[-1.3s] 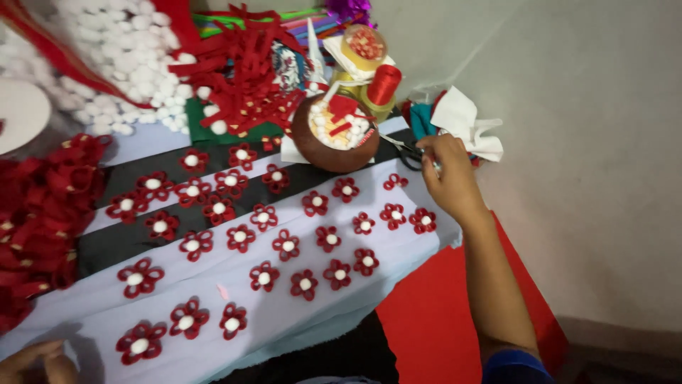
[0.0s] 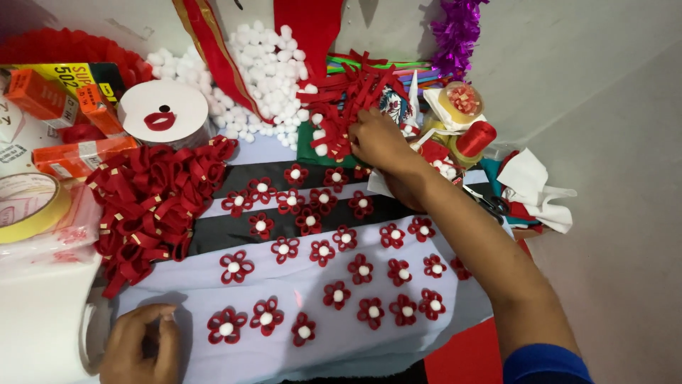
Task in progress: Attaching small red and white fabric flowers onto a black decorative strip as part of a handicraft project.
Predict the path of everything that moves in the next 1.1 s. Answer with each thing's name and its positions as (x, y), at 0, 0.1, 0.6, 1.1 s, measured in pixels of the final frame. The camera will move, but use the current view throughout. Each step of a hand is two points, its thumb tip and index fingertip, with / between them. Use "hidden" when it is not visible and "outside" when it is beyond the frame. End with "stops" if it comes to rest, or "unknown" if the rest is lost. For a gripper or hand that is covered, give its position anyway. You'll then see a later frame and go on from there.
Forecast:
right hand: (354, 142)/(356, 141) (356, 139)/(357, 143) (358, 142)/(352, 136) (360, 128)/(359, 131)

